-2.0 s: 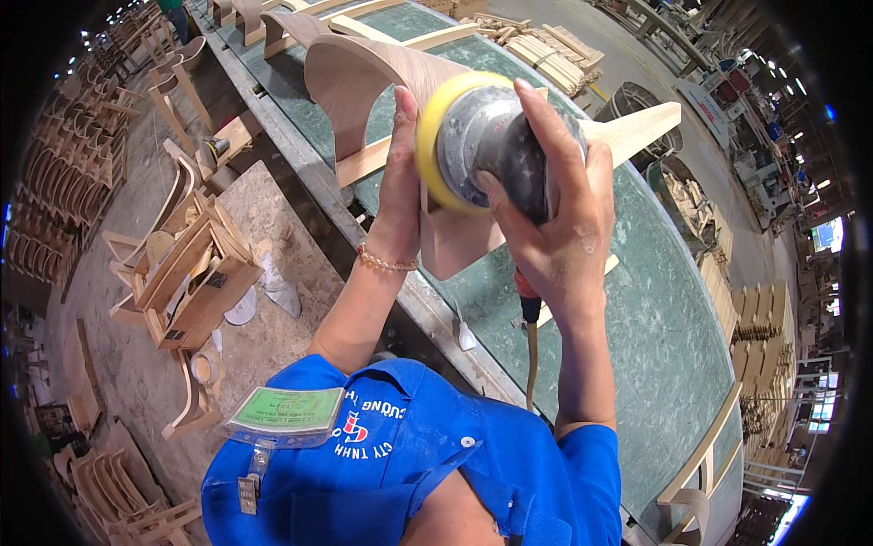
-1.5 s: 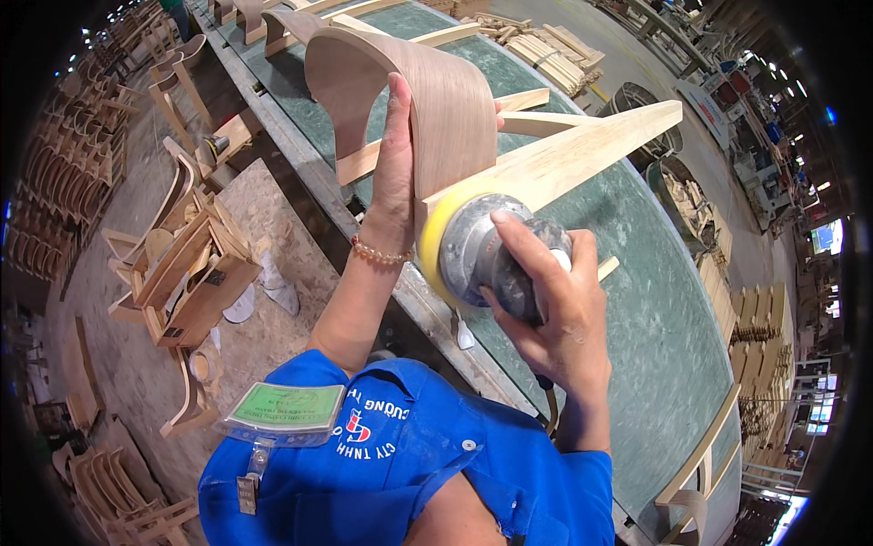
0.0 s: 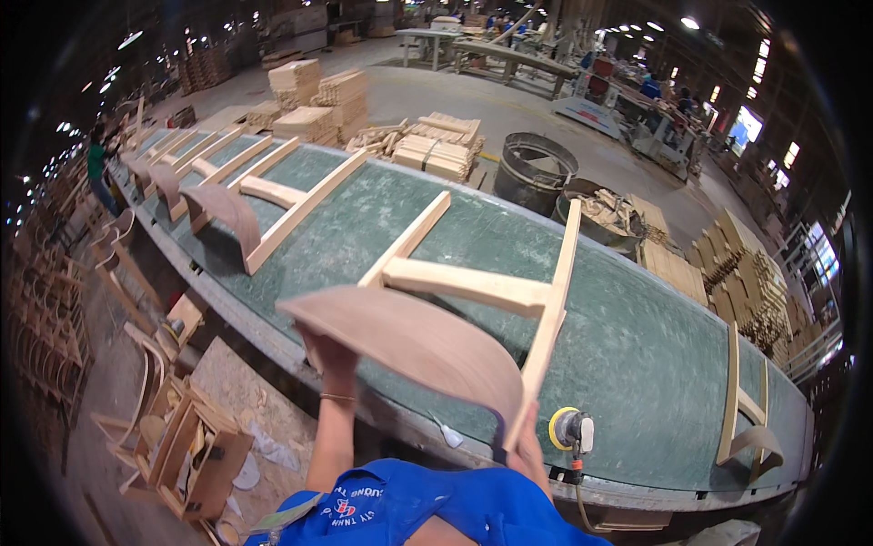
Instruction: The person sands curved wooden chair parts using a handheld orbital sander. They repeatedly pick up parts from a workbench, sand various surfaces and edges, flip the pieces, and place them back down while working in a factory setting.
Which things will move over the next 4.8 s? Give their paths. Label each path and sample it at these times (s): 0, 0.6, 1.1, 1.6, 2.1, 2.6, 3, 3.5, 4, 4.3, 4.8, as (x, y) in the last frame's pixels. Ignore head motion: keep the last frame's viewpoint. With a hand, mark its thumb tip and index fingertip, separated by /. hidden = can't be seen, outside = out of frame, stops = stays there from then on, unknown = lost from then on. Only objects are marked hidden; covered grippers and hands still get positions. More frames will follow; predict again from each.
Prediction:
wooden chair back frame with curved backrest: (430, 334) (436, 304) (422, 251) (342, 279) (346, 295) (343, 293) (342, 286) (346, 288) (344, 289) (377, 305) (390, 259)
orbital sander with yellow pad: (572, 431) (572, 431) (572, 431) (577, 431) (387, 275) (250, 250) (246, 230) (234, 246) (238, 244) (260, 291) (304, 391)
left hand: (295, 330)/(329, 301) (259, 271)/(279, 258) (374, 186)/(402, 154) (351, 335)/(370, 289) (360, 348)/(370, 290) (350, 327)/(362, 271) (357, 325)/(366, 268) (361, 327)/(367, 266) (356, 324)/(363, 270) (387, 378)/(377, 356) (396, 392)/(389, 367)
right hand: (537, 403)/(505, 398) (530, 412)/(506, 417) (507, 395)/(495, 388) (576, 432)/(598, 407) (454, 266)/(433, 196) (300, 215)/(259, 161) (283, 200)/(248, 149) (261, 212)/(226, 157) (262, 213)/(230, 161) (317, 257)/(268, 208) (378, 402)/(302, 359)

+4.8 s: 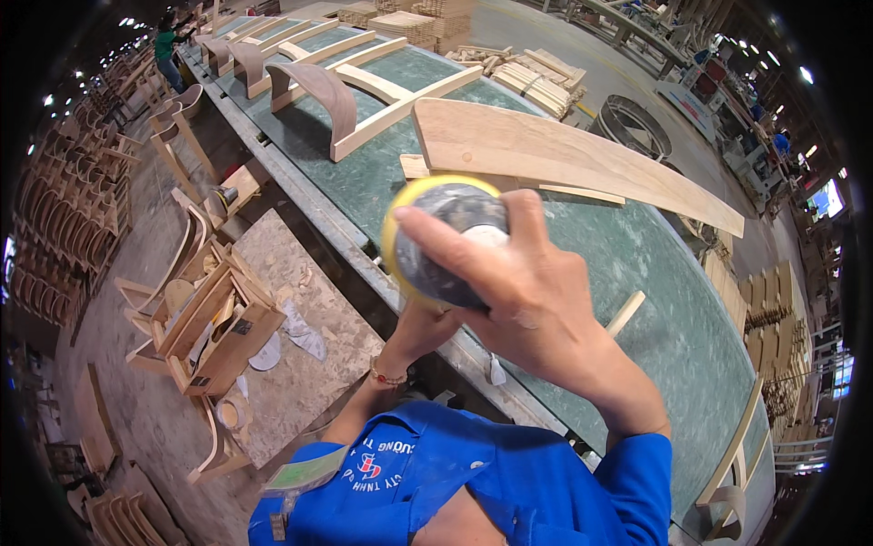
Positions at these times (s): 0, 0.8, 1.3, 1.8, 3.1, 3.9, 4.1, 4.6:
wooden chair back frame with curved backrest: (511, 157) (514, 181) (505, 199) (522, 183) (516, 247) (564, 271) (580, 296) (535, 334)
orbital sander with yellow pad: (450, 246) (455, 258) (595, 262) (486, 265) (510, 104) (631, 412) (650, 436) (637, 437)
left hand: (476, 299)/(475, 270) (476, 312)/(476, 293) (491, 312)/(486, 300) (493, 314)/(492, 296) (506, 336)/(503, 325) (548, 284)/(538, 252) (527, 339)/(520, 295) (457, 398)/(433, 359)
right hand: (477, 300)/(419, 220) (469, 329)/(414, 257) (589, 305)/(614, 226) (500, 342)/(460, 255) (527, 146)/(490, 37) (626, 413)/(660, 395) (659, 422)/(681, 419) (611, 257)/(606, 265)

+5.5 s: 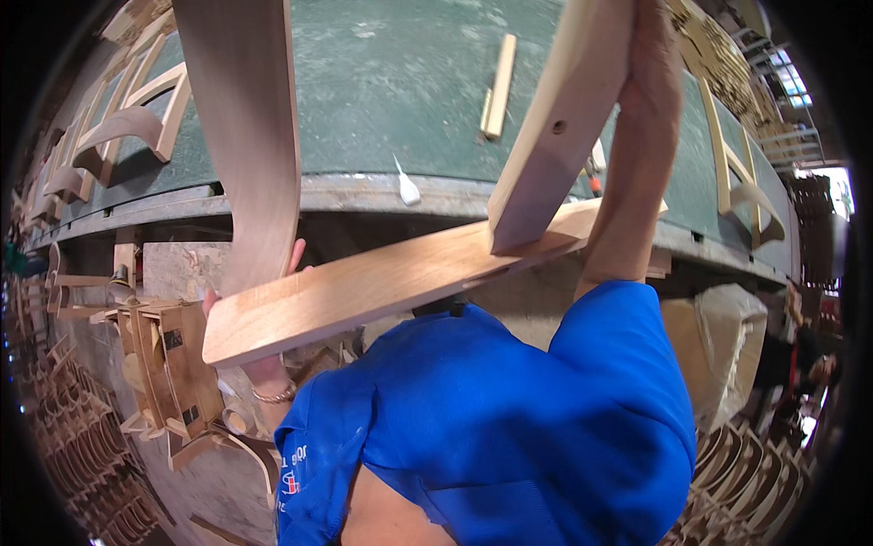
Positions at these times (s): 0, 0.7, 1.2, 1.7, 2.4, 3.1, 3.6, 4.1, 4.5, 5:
wooden chair back frame with curved backrest: (382, 259) (390, 316) (209, 102) (196, 76) (186, 126) (185, 122) (185, 129) (199, 128) stops
orbital sander with yellow pad: (595, 157) (595, 157) (595, 157) (595, 157) (568, 137) (359, 45) (353, 78) (350, 88) (364, 57) hidden
left hand: (189, 294)/(241, 243) (134, 291)/(162, 235) (49, 232)/(54, 226) (62, 147)/(57, 149) (66, 156)/(55, 152) (64, 156)/(56, 146) (74, 175)/(65, 168) (72, 177)/(65, 170) (71, 172)/(66, 165) (73, 169)/(69, 162)

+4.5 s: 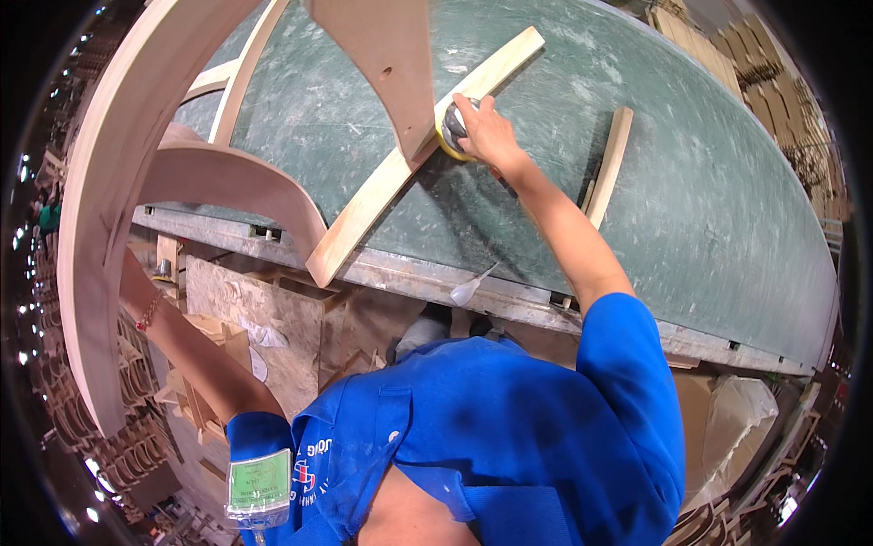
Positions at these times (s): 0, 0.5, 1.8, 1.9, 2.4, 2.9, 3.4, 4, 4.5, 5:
wooden chair back frame with curved backrest: (252, 177) (249, 172) (294, 129) (285, 160) (303, 241) (322, 240) (311, 247) (252, 184) (244, 162) (225, 179)
orbital sander with yellow pad: (460, 127) hidden (449, 170) (448, 177) hidden hidden hidden (381, 166) (397, 111) (348, 153)
left hand: (99, 236)/(91, 225) (100, 234)/(93, 223) (108, 220)/(108, 207) (100, 229)/(100, 215) (92, 226)/(94, 210) (81, 241)/(77, 222) (77, 236)/(78, 213) (101, 255)/(94, 242) (109, 253)/(99, 244) (117, 269)/(105, 259)
right hand: (462, 138)/(455, 94) (413, 107)/(401, 71) (452, 176)/(442, 141) (443, 188)/(430, 150) (404, 203)/(389, 173) (372, 222)/(365, 191) (380, 184)/(389, 157) (376, 182)/(369, 139) (368, 121)/(390, 83) (351, 155)/(344, 121)

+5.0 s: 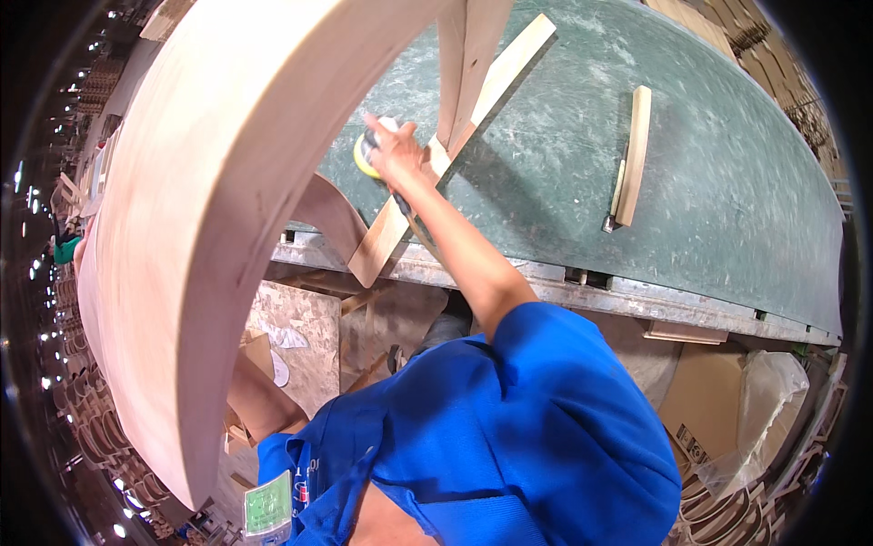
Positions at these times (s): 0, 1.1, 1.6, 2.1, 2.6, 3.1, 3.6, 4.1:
wooden chair back frame with curved backrest: (252, 177) (256, 150) (338, 161) (324, 114) (722, 158) (672, 391) (576, 314) (505, 302)
orbital sander with yellow pad: (379, 146) (586, 165) stops
left hand: (140, 274)/(127, 265) (150, 192)/(140, 181) (286, 250)/(288, 235) (354, 251)/(361, 242) (307, 313)/(326, 250) (205, 484)/(203, 402) (308, 416)/(333, 384) (373, 331)/(392, 329)
right hand: (381, 149)/(372, 115) (515, 81)/outside (353, 39)/(220, 0) unknown

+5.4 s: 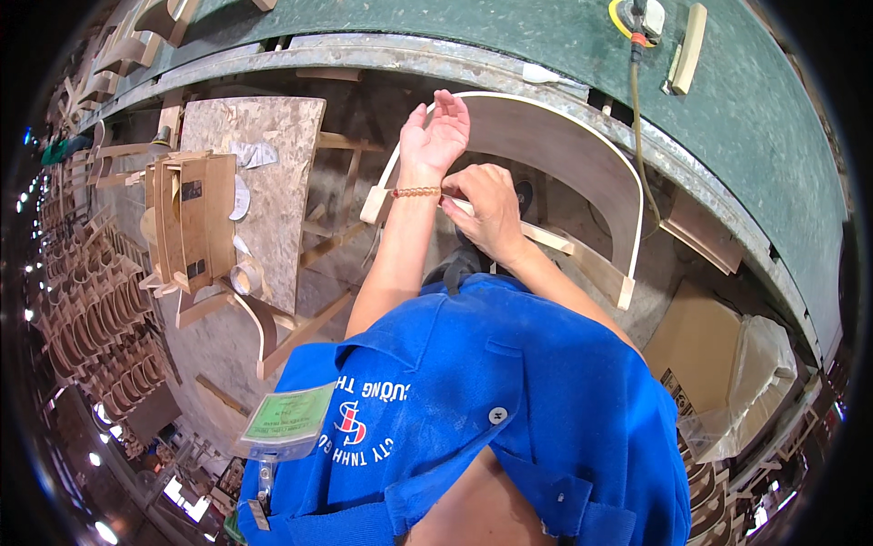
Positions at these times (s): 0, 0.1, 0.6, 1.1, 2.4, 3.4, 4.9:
wooden chair back frame with curved backrest: (525, 171) (525, 171) (525, 171) (525, 171) (519, 169) (509, 187) (500, 177)
orbital sander with yellow pad: (637, 18) (637, 18) (637, 18) (637, 18) (637, 18) (637, 18) (641, 247)
short wooden stick: (690, 48) (690, 48) (690, 48) (690, 48) (690, 48) (717, 43) hidden
left hand: (421, 101)/(438, 92) (412, 98)/(427, 92) (446, 124)/(451, 117) (447, 128)/(458, 125) (376, 186)/(376, 185) (362, 211)/(368, 210) (360, 212)/(361, 212)
right hand: (448, 203)/(448, 188) (449, 201)/(447, 185) (427, 194)/(436, 182) (440, 208)/(450, 198) (629, 283)/(623, 272) (683, 73)/(715, 76) (650, 255)/(655, 213)

